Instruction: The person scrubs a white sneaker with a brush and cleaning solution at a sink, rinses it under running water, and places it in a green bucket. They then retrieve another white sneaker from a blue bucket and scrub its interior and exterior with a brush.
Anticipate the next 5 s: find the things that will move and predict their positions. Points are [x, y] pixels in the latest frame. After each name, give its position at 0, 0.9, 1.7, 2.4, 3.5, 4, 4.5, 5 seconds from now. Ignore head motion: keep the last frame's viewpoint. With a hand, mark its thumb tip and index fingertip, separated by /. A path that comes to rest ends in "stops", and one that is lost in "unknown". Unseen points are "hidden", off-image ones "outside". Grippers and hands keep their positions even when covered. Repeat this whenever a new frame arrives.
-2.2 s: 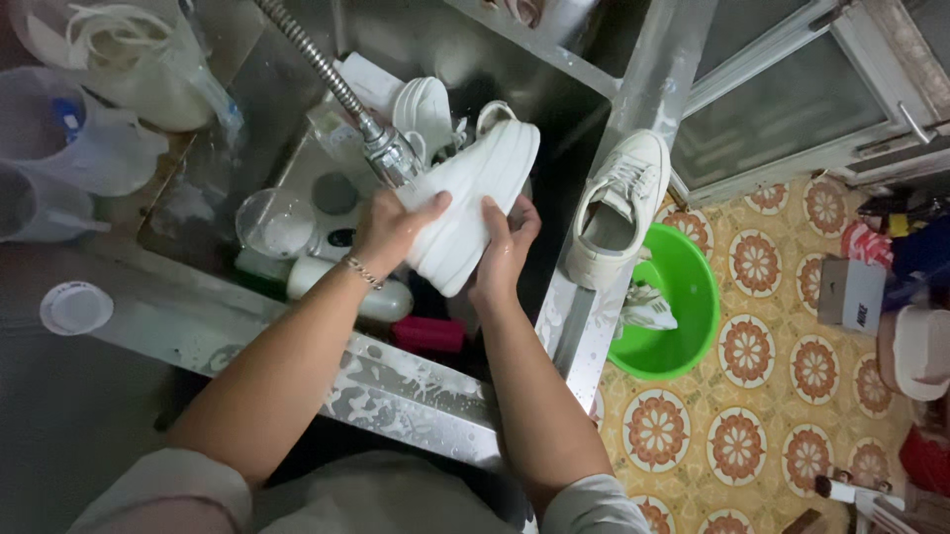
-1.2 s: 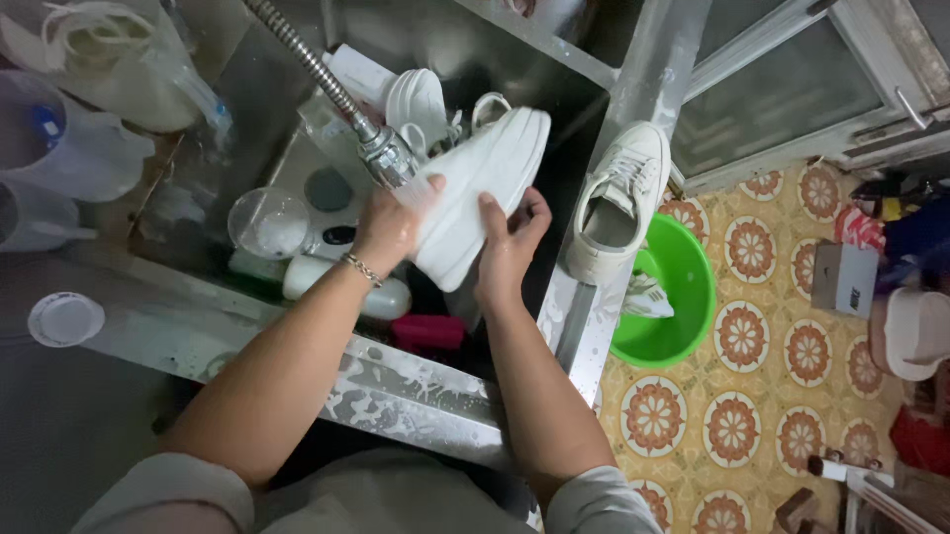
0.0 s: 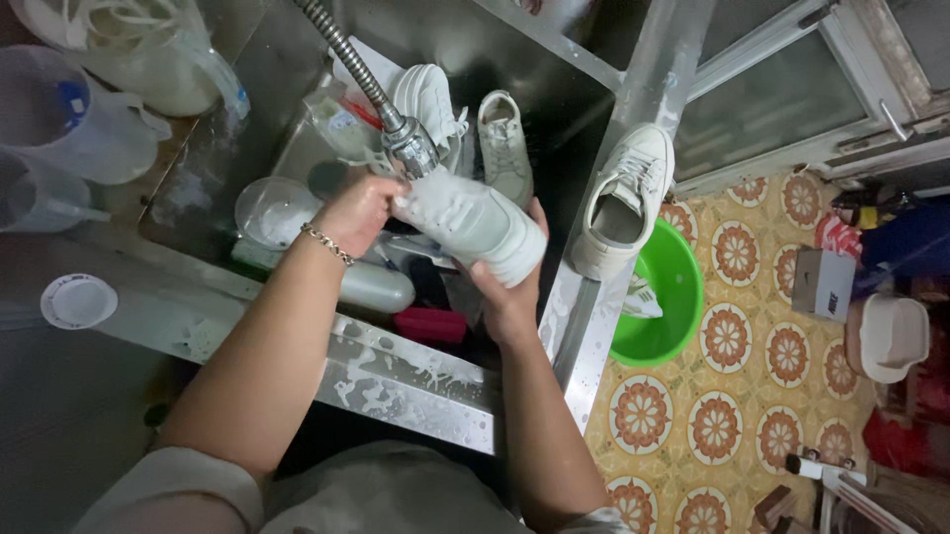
white sneaker: [469, 223] [469, 222] [443, 206] [462, 236] [478, 233] [470, 250] [478, 257] [485, 251]
left hand: [412, 187]/[408, 188] [420, 190]/[435, 193] [396, 167]/[390, 170] [469, 203]/[444, 163] [478, 168]/[441, 168] [431, 143]/[400, 150] [424, 139]/[403, 146] [409, 135]/[396, 142]
right hand: [470, 264]/[537, 202] [502, 252]/[520, 194] [460, 218]/[498, 193] [504, 217]/[464, 237] [525, 215]/[479, 229] [538, 261]/[497, 270] [546, 270]/[489, 271] [556, 264]/[507, 263]

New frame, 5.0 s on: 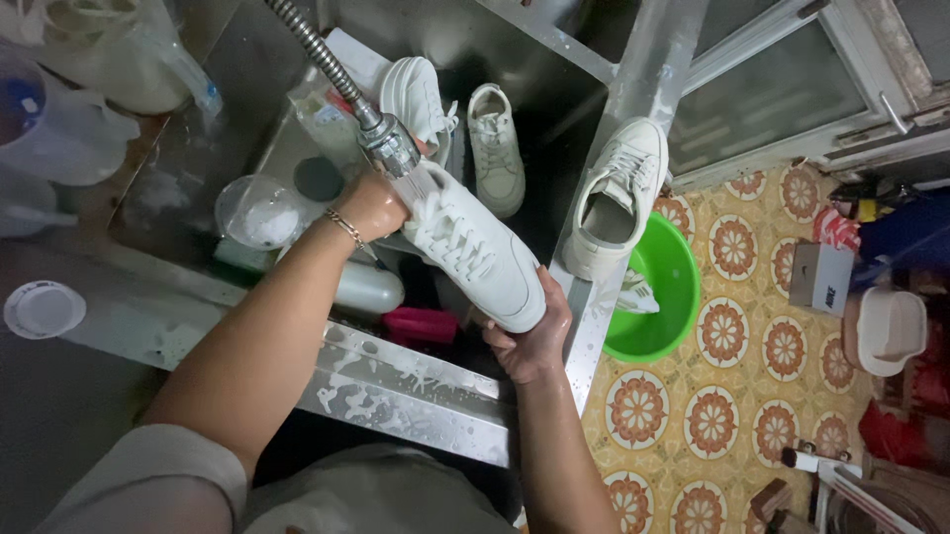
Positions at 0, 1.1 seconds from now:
white sneaker: [471, 249] [483, 221]
left hand: [389, 129]/[377, 136] [371, 141]/[364, 135]
right hand: [545, 262]/[494, 262] [458, 333]/[528, 249]

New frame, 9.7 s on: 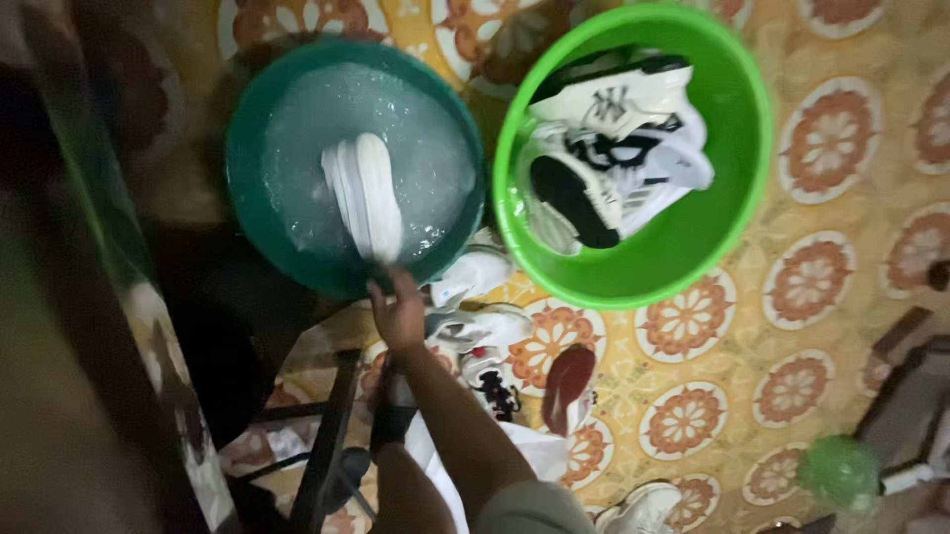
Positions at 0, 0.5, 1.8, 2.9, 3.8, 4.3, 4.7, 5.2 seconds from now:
right hand: [366, 287]/[381, 270] [503, 411]/[476, 388] outside unknown

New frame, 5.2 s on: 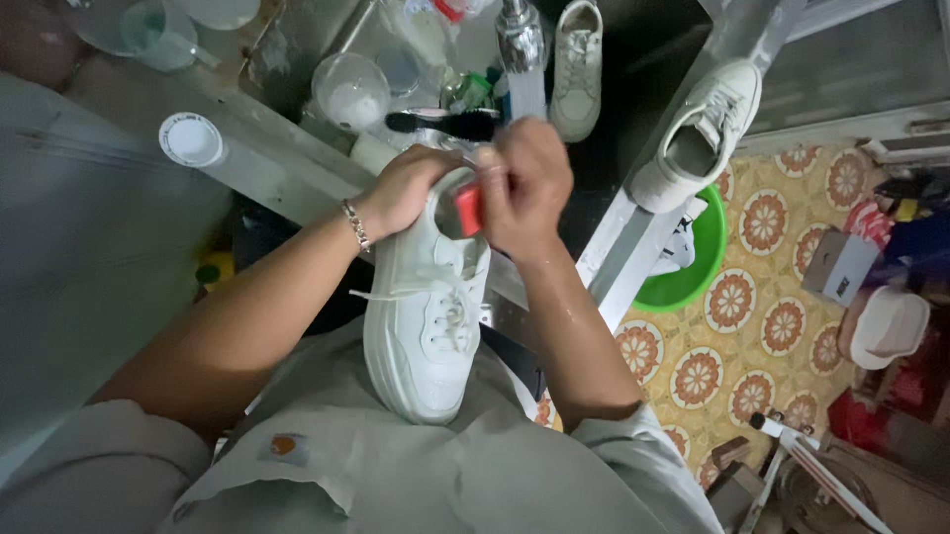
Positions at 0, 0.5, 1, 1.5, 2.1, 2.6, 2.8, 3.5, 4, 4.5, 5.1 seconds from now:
white sneaker: [427, 304] [431, 326] [424, 316] [420, 306] [408, 307] [376, 308] [370, 307] [427, 329] [432, 339] stops
red scrub brush: [469, 209] [496, 218] [494, 210] [565, 176] [528, 168] [348, 101] [371, 115] [505, 195] [526, 227] [528, 223] [493, 251]
left hand: [461, 162]/[466, 184] [472, 185]/[473, 220] [465, 208]/[461, 229] [455, 167]/[488, 192] [428, 185]/[435, 179] [329, 162]/[366, 172] [307, 168]/[352, 150] [445, 198]/[443, 231] [477, 225]/[484, 241] [470, 224]/[475, 229] [480, 220]/[480, 234]
right hand: [475, 153]/[481, 184] [508, 175]/[513, 202] [497, 172]/[500, 202] [604, 130]/[583, 163] [527, 150]/[515, 153] [346, 115]/[359, 109] [345, 119]/[350, 113] [552, 167]/[509, 177] [525, 203]/[536, 213] [518, 204]/[522, 209] [501, 215]/[509, 217]

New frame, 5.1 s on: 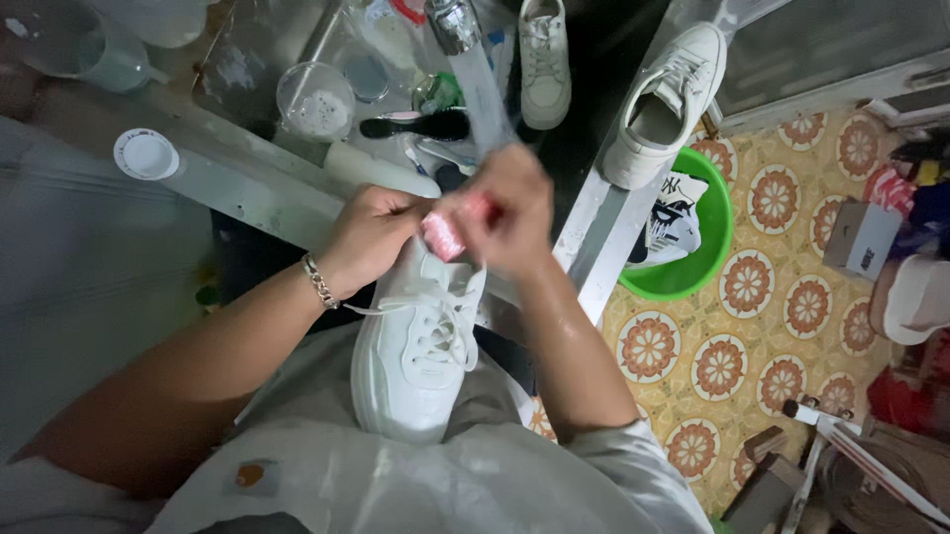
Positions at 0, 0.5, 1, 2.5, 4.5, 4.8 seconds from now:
white sneaker: [417, 332] [417, 329] [420, 330] [420, 330] [371, 282] [378, 286]
red scrub brush: [450, 231] [469, 213] [477, 203] [477, 193] [457, 194] hidden
left hand: [444, 205]/[448, 221] [441, 209]/[445, 219] [445, 207]/[447, 217] [436, 211]/[440, 221] [368, 152]/[348, 188] [349, 141]/[344, 188]
right hand: [449, 192]/[465, 196] [468, 179]/[482, 192] [474, 170]/[487, 187] [470, 161]/[477, 186] [466, 143]/[480, 126] [450, 148]/[456, 136]

